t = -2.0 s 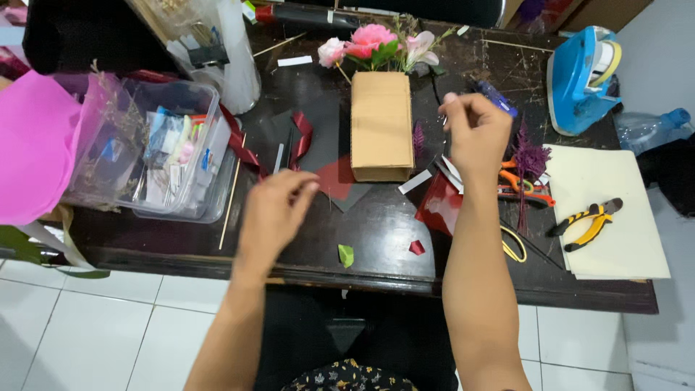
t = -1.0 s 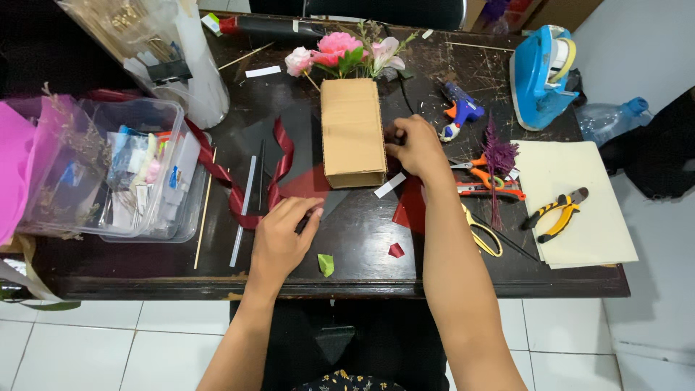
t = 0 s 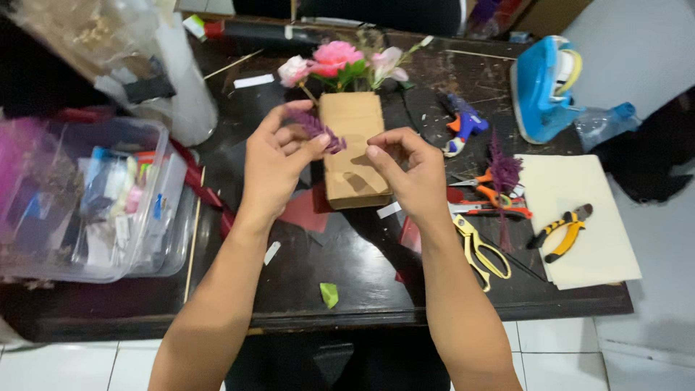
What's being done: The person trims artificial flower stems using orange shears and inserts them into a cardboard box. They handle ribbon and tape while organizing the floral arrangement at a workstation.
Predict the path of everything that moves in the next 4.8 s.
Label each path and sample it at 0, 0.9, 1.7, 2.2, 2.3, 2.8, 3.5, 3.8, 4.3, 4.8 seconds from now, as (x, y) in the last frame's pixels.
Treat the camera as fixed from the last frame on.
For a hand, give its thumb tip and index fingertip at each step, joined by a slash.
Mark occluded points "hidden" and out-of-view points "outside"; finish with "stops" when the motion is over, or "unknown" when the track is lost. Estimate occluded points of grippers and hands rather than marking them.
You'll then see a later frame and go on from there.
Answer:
purple leaf sprig: (317, 128) (298, 119) (211, 240) (162, 311) (148, 313) (283, 120) (317, 104) (328, 112) (318, 108) (325, 118)
wooden skewer: (194, 234) (194, 234) (194, 234) (188, 273) (183, 269) (379, 67) (335, 108) (338, 112) (367, 133) (343, 114)
dark red satin ribbon: (217, 203) (217, 203) (217, 203) (217, 203) (236, 217) (343, 169) (255, 170) stops
left hand: (328, 139)/(309, 103) (323, 137)/(317, 123) (228, 250)/(225, 240) (183, 317)/(185, 307) (169, 319)/(173, 308) (314, 135)/(308, 125) (351, 114)/(348, 104) (365, 121)/(361, 113) (344, 111)/(341, 112) (357, 116)/(350, 115)
right hand: (367, 150)/(371, 142) (410, 131)/(409, 132) (256, 236)/(259, 232) (201, 259)/(199, 257) (201, 255)/(193, 258) (380, 98)/(381, 79) (366, 128)/(363, 125) (382, 122)/(379, 127) (372, 135)/(370, 144) (393, 122)/(383, 123)

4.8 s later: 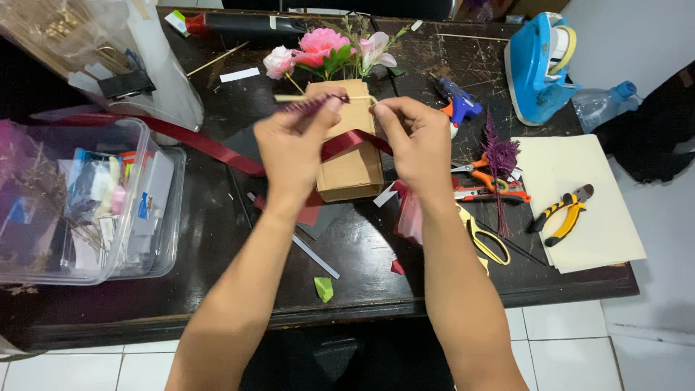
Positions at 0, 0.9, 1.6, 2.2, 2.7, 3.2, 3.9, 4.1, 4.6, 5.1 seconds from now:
purple leaf sprig: (309, 105) (291, 98) (275, 83) (304, 90) (312, 97) (309, 101) (296, 108) (308, 110) (320, 123) (317, 122)
wooden skewer: (326, 98) hidden (281, 87) (340, 117) (345, 121) (349, 122) (378, 139) (391, 135) (409, 138) (402, 134)
left hand: (342, 101)/(335, 100) (310, 94)/(312, 102) (302, 88)/(299, 93) (330, 103)/(330, 104) (342, 121)/(327, 104) (344, 123)/(335, 111) (334, 128)/(326, 104) (346, 123)/(339, 103) (353, 130)/(346, 102) (352, 127)/(345, 103)
right hand: (380, 106)/(369, 107) (444, 82)/(442, 77) (363, 117)/(363, 112) (351, 124)/(350, 115) (353, 128)/(349, 121) (356, 129)/(351, 120) (446, 98)/(452, 80) (600, 82)/(598, 91) (565, 75)/(569, 83) (575, 66)/(560, 80)

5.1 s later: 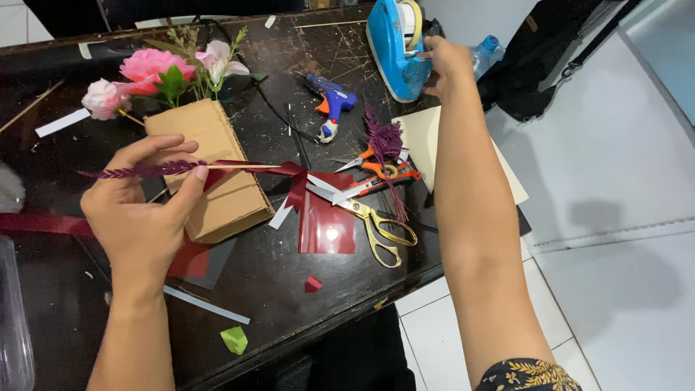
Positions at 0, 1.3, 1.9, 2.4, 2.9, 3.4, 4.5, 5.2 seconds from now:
purple leaf sprig: (147, 169) (141, 171) (143, 170) (140, 169) (143, 169) (128, 160) (175, 167) (163, 157)
wooden skewer: (239, 166) (232, 165) (234, 164) (236, 165) (239, 165) (222, 167) (256, 205) (222, 172)
left hand: (199, 162)/(177, 138) (197, 161)/(176, 142) (198, 162)/(177, 141) (194, 161)/(175, 141) (196, 161)/(176, 140) (181, 161)/(148, 131) (222, 188)/(204, 143) (210, 172)/(181, 134)
right hand: (427, 37)/(420, 53) (425, 30)/(422, 43) (437, 37)/(433, 43) (437, 60)/(424, 58) (426, 72)/(425, 70) (381, 58)/(373, 66) (226, 185)/(246, 182) (217, 171)/(225, 121)

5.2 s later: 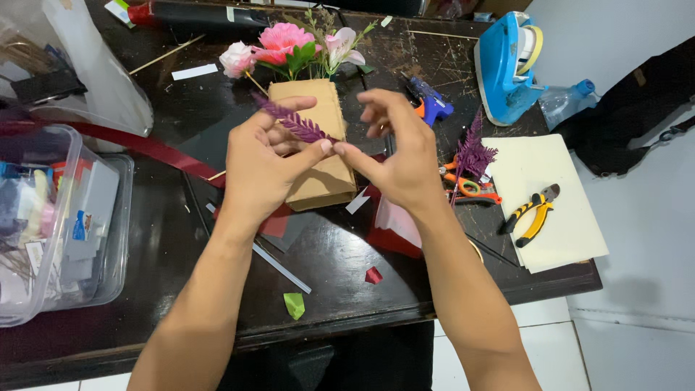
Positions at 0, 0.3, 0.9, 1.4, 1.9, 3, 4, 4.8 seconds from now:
cardboard box with artificial flowers: (315, 141) (315, 141) (315, 141) (315, 141) (315, 141) (315, 141) (315, 141) (305, 123)
purple leaf sprig: (295, 122) (283, 117) (300, 128) (315, 105) (316, 103) (291, 96) (377, 43) (396, 38)
wooden skewer: (339, 148) (357, 156) (339, 144) (341, 135) (340, 135) (332, 134) (375, 102) (380, 108)
left hand: (330, 145)/(314, 105) (323, 136)/(301, 93) (335, 145)/(313, 87) (339, 148)/(317, 100) (332, 141)/(300, 88) (332, 133)/(291, 85) (306, 116)/(277, 84) (314, 117)/(257, 88)
right hand: (337, 145)/(360, 102) (336, 139)/(337, 137) (342, 148)/(343, 153) (347, 137)/(344, 138) (348, 136)/(351, 116) (338, 138)/(334, 135) (372, 116)/(370, 111) (382, 103)/(375, 104)

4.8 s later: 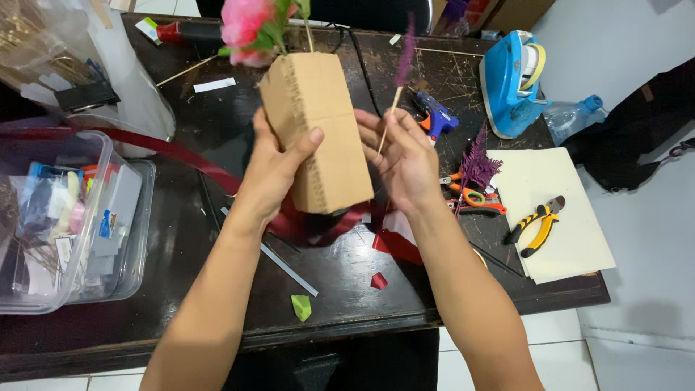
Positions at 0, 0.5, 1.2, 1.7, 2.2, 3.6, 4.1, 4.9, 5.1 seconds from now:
cardboard box with artificial flowers: (318, 133) (324, 144) (323, 158) (321, 159) (322, 161) (323, 159) (322, 160) (316, 120) (327, 122)
purple leaf sprig: (405, 54) (398, 52) outside outside outside (415, 6) (401, 13) hidden hidden
wooden skewer: (389, 119) (380, 126) (406, 51) (383, 56) (377, 57) (379, 63) (368, 67) hidden hidden
left hand: (327, 126)/(275, 99) (328, 140)/(314, 123) (312, 153)/(303, 118) (310, 153)/(301, 122) (311, 156)/(301, 122) (312, 155)/(302, 123) (311, 154)/(303, 121) (271, 104)/(280, 85) (266, 106)/(270, 97)
right hand: (392, 115)/(384, 115) (381, 122)/(377, 121) (409, 44)/(410, 46) (384, 48)/(384, 53) (377, 50)/(379, 55) (377, 65)/(376, 67) (365, 73)/(364, 80) (294, 149)/(347, 60) (339, 142)/(351, 85)

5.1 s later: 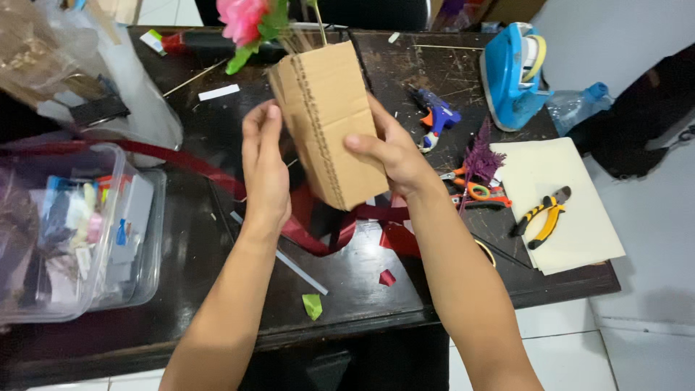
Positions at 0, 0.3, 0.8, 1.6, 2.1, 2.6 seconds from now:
cardboard box with artificial flowers: (329, 124) (308, 126) (297, 133) stops
left hand: (269, 112)/(272, 102) (315, 118)/(275, 101) (298, 130)/(262, 121) (277, 144)/(257, 132) (290, 166)/(286, 153) (278, 171)/(275, 163)
right hand: (341, 144)/(350, 87) (350, 116)/(352, 93) (316, 142)/(320, 123) (470, 173)/(472, 169) (468, 188)/(478, 191) (354, 186)/(361, 191)

